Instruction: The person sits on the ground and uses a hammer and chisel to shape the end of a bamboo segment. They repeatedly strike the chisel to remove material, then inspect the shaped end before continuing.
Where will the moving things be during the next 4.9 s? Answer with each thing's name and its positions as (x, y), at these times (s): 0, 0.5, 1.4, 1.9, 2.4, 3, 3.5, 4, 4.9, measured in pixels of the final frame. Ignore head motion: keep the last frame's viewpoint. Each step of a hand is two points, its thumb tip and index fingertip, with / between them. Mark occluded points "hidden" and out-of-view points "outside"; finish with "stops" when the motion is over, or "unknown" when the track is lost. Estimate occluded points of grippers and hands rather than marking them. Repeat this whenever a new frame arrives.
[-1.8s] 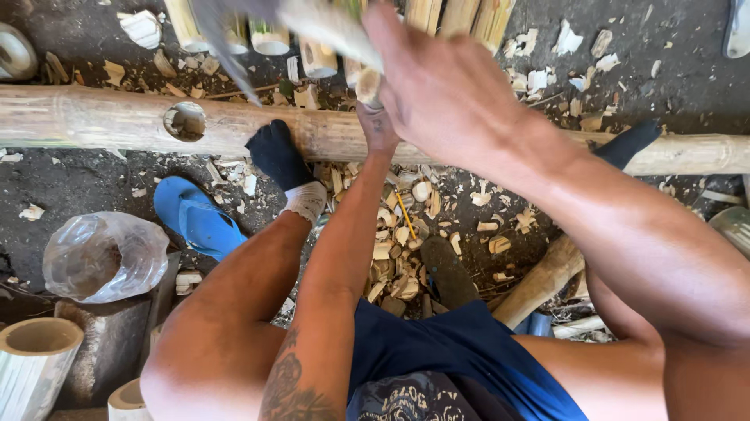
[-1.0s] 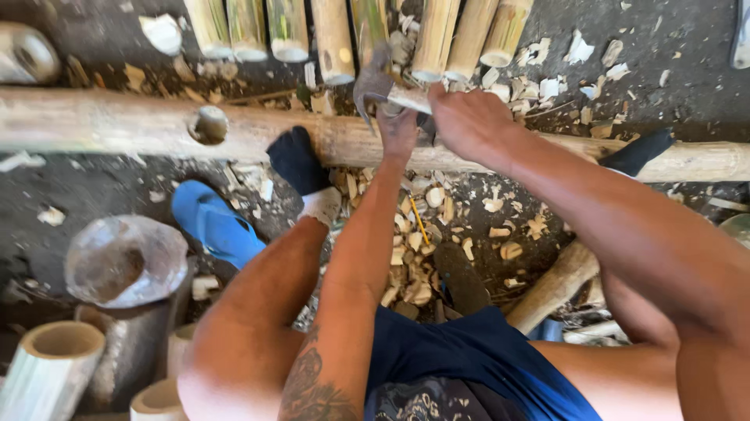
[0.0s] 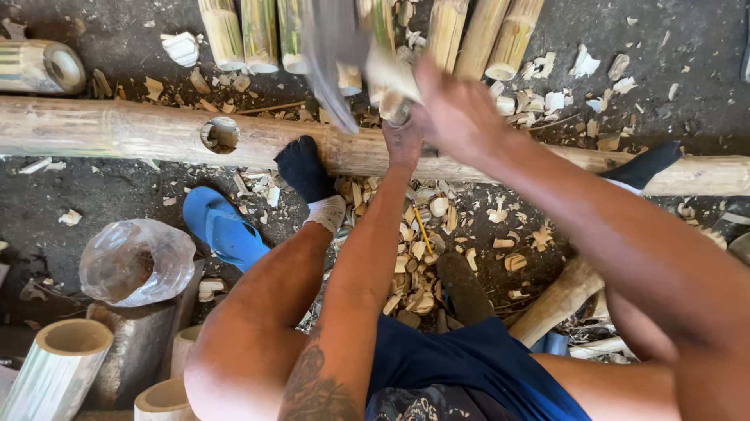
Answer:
claw hammer with wooden handle: (387, 70) (520, 173) (556, 185) (672, 179) (679, 189) (550, 169) (543, 172) (533, 181) (516, 182)
chisel with wooden handle: (396, 112) (412, 100) (505, 86) (530, 128) (538, 129) (526, 132) (517, 137) (506, 134) (421, 106)
left hand: (421, 116)/(404, 106) (425, 87)/(424, 84) (535, 95)/(528, 59) (531, 151)/(544, 111) (531, 154)/(545, 124) (522, 155)/(534, 128) (514, 158)/(525, 131) (501, 160)/(515, 124) (432, 101)/(419, 85)
right hand: (413, 78)/(422, 34) (514, 194)/(517, 191) (545, 206)/(544, 203) (610, 171)/(616, 160) (600, 183)/(605, 176) (562, 180)/(567, 174) (558, 184)/(563, 179) (518, 205)/(520, 199) (509, 207)/(519, 198)

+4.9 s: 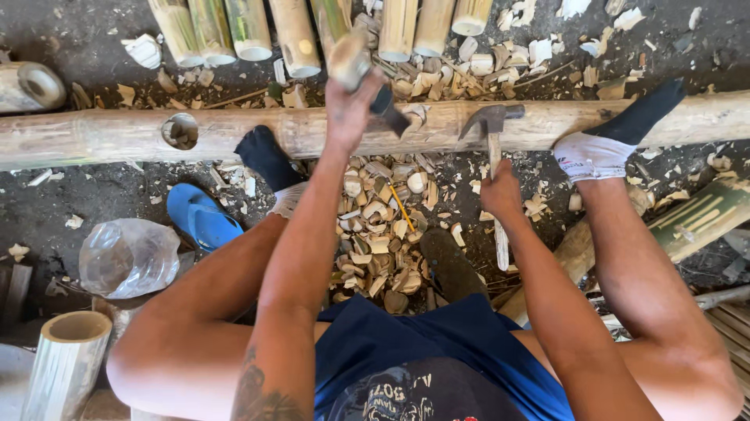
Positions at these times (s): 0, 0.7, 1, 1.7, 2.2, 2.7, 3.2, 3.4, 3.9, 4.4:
claw hammer with wooden handle: (495, 152) (491, 153) (491, 142) (283, 86) (232, 124) (199, 137) (273, 126) (267, 133) (475, 141) (475, 159)
chisel with wooden handle: (366, 84) (344, 129) (356, 125) (349, 122) (347, 130) (350, 133) (354, 135) (354, 130) (354, 118) (390, 144)
left hand: (375, 78)/(362, 61) (350, 117)/(331, 110) (370, 112)/(356, 103) (372, 111)/(361, 103) (380, 123)/(373, 112) (386, 132)/(377, 119) (384, 124)/(375, 113) (382, 126)/(373, 115) (365, 106)/(358, 99) (388, 120)/(384, 98)
right hand: (488, 181)/(500, 170) (486, 181)/(496, 170) (486, 163)/(492, 152) (363, 129)/(353, 102) (315, 151)/(306, 126) (293, 148)/(284, 135) (336, 145)/(336, 136) (322, 134)/(314, 128) (475, 169)/(480, 160) (479, 189)/(489, 174)

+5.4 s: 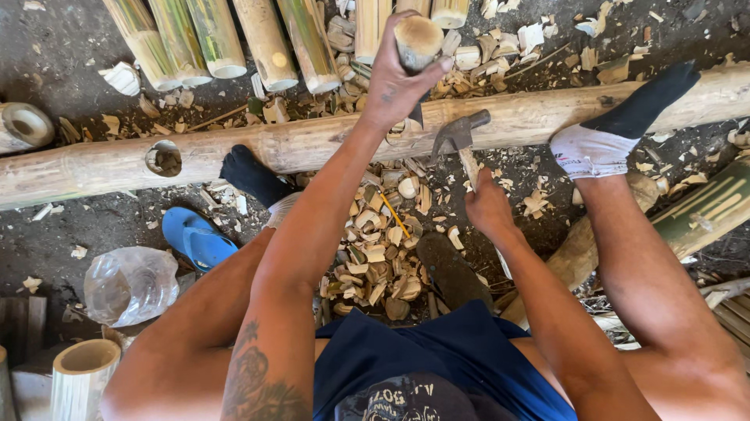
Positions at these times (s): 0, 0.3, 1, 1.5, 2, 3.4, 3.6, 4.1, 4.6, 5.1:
claw hammer with wooden handle: (470, 167) (468, 166) (583, 114) (620, 121) (715, 131) (673, 112) (514, 134) (485, 164) (498, 155) outside
chisel with wooden handle: (416, 61) (434, 62) (484, 81) (486, 83) (491, 87) (479, 101) (485, 101) (376, 60) (407, 70) (455, 76)
left hand: (450, 66)/(424, 20) (458, 64)/(444, 23) (488, 109)/(490, 46) (487, 111)/(494, 62) (487, 114)/(493, 70) (473, 125)/(481, 91) (479, 127)/(489, 92) (410, 54)/(394, 45) (443, 64)/(417, 37) (480, 90)/(460, 48)
right hand: (472, 193)/(482, 180) (471, 192)/(481, 179) (550, 141)/(556, 121) (603, 118)/(606, 113) (625, 129)/(633, 119) (607, 136)/(610, 129) (520, 156)/(525, 148) (477, 186)/(480, 181) (488, 181)/(488, 177) (622, 113)/(625, 92)

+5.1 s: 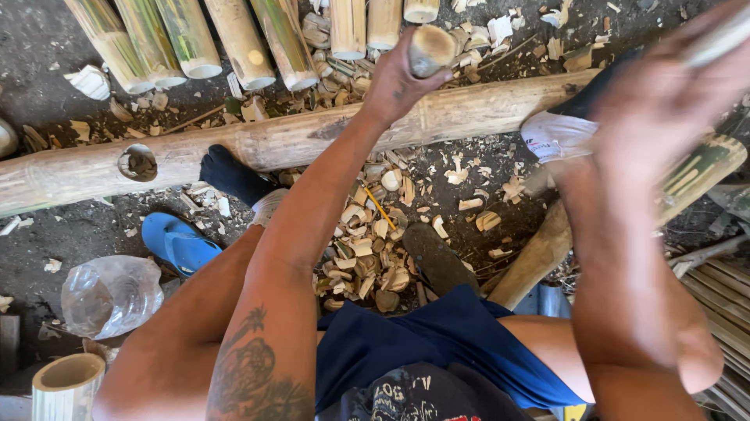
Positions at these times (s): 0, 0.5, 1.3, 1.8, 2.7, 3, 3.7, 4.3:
claw hammer with wooden handle: (703, 49) (667, 89) (494, 95) (486, 157) (587, 155) (507, 141) (723, 171) (609, 172)
chisel with wooden handle: (424, 63) (448, 66) (431, 83) (427, 90) (461, 105) (468, 108) (462, 117) (470, 107)
left hand: (449, 76)/(428, 34) (462, 96)/(454, 42) (442, 103)/(440, 65) (437, 97)/(424, 54) (473, 133)/(484, 80) (477, 132)/(485, 90) (463, 148)/(485, 92) (466, 150)/(483, 97)
right hand: (583, 93)/(586, 73) (572, 96)/(577, 86) (489, 135)/(496, 124) (482, 182)/(484, 177) (556, 173)/(562, 161) (510, 169)/(518, 154) (606, 176)/(619, 162) (507, 185)/(517, 174)

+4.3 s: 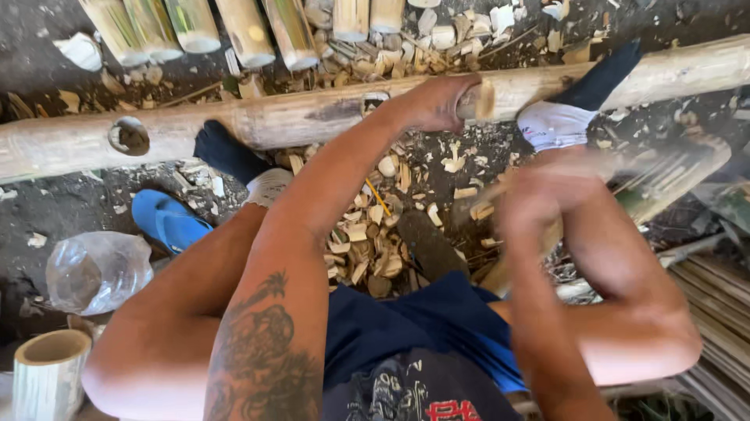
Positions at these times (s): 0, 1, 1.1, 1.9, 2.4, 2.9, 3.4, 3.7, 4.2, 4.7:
claw hammer with wooden handle: (598, 170) (460, 151) (459, 154) (506, 40) (546, 20) outside (610, 5) (416, 30) (400, 47) (468, 66)
chisel with wooden handle: (466, 104) (330, 48) (340, 59) (358, 37) (359, 34) (362, 42) (364, 41) (376, 39) (368, 57) (382, 55)
left hand: (461, 146)/(479, 94) (329, 35)/(305, 8) (348, 43)/(334, 21) (372, 27)/(368, 6) (376, 33)/(373, 11) (381, 44)/(377, 18) (381, 45)/(379, 23) (390, 47)/(386, 24) (389, 73)/(386, 58) (406, 68)/(394, 37)
right hand: (500, 181)/(510, 170) (452, 179)/(453, 174) (453, 182)/(454, 178) (499, 68)/(501, 52) outside outside outside (434, 67)/(442, 51) (426, 90)/(428, 70) (463, 101)/(463, 92)

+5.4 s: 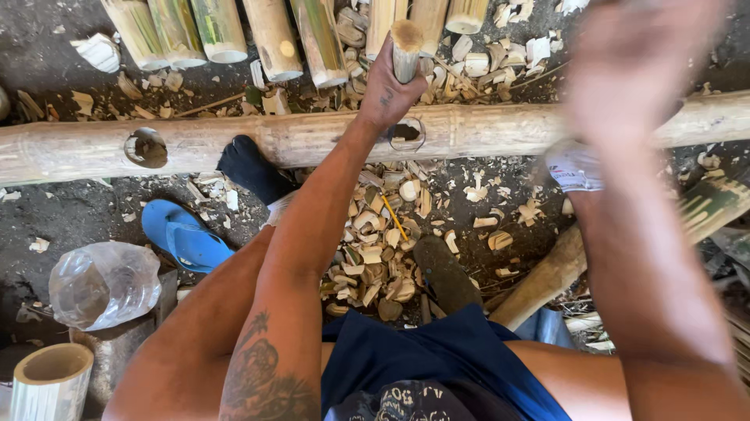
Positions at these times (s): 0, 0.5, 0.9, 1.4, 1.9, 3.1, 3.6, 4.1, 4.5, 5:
claw hammer with wooden handle: (598, 58) (672, 31) (547, 4) (491, 116) (522, 147) (443, 106) (445, 147) (514, 159) (505, 167) (504, 138)
chisel with wooden handle: (403, 68) (400, 77) (404, 88) (451, 114) (406, 80) (401, 118) (401, 109) (391, 106) (376, 115) (373, 117)
left hand: (424, 73)/(412, 28) (418, 83)/(408, 50) (423, 93)/(415, 60) (462, 131)/(464, 114) (432, 84)/(417, 52) (426, 124)/(415, 106) (430, 124)/(417, 94) (419, 108)/(397, 82) (401, 107)/(384, 96) (397, 108)/(382, 98)
right hand: (570, 40)/(559, 43) (564, 34)/outside (540, 71)/(540, 38) (496, 142)/(498, 132) (514, 168)/(514, 160) (477, 151)/(479, 124) (463, 185)/(467, 171) (506, 183)/(508, 174) (499, 189)/(500, 180) (504, 163)/(500, 157)

